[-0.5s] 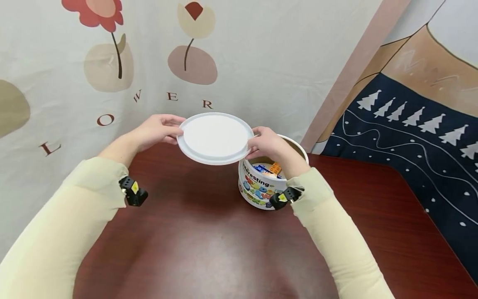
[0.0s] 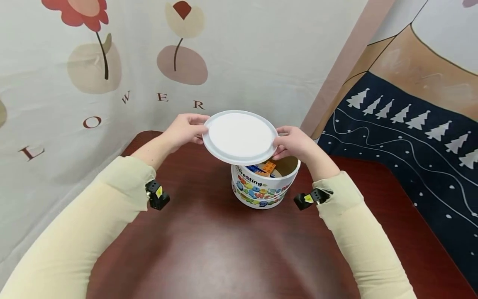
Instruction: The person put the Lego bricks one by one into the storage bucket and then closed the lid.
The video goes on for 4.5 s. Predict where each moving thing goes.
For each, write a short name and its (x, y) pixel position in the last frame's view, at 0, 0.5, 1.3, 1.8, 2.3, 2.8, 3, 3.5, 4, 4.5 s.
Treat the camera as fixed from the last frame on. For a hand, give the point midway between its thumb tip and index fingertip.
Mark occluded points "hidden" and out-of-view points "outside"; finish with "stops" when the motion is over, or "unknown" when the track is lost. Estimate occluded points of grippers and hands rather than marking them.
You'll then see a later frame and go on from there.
round white bucket lid: (240, 137) (263, 141) (276, 130) (275, 124) (272, 136) (270, 148) (269, 150) stops
left hand: (203, 124) (226, 124) (236, 124) (235, 114) (233, 123) (233, 138) (232, 140) (233, 143) stops
right hand: (266, 139) (289, 142) (302, 133) (302, 125) (298, 135) (293, 147) (292, 149) (291, 152) stops

